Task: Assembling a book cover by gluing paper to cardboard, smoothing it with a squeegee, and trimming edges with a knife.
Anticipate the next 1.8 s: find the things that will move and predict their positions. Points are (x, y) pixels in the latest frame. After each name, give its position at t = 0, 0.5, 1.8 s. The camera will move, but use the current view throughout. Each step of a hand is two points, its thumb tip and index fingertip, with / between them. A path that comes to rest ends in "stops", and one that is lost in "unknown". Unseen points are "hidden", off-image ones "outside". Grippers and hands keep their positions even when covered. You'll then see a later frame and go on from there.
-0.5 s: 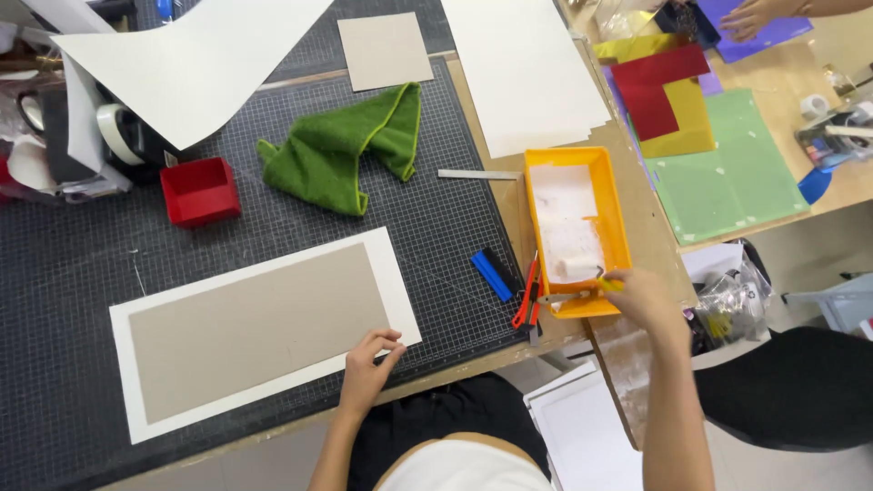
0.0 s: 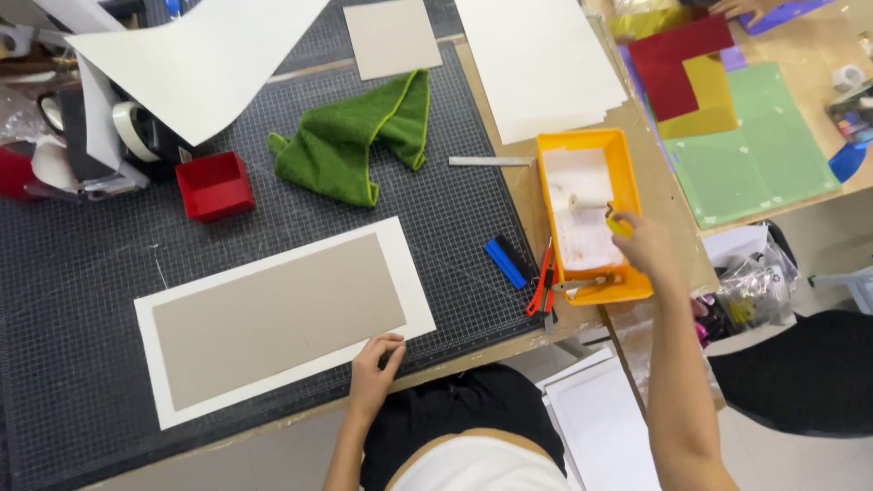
small paint roller with yellow handle: (604, 211) (574, 180) (609, 222)
left hand: (401, 349)/(405, 352) (410, 364)/(405, 383) (377, 386)/(380, 402)
right hand: (622, 245)/(617, 226) (588, 212)/(582, 191) (631, 251)/(626, 236)

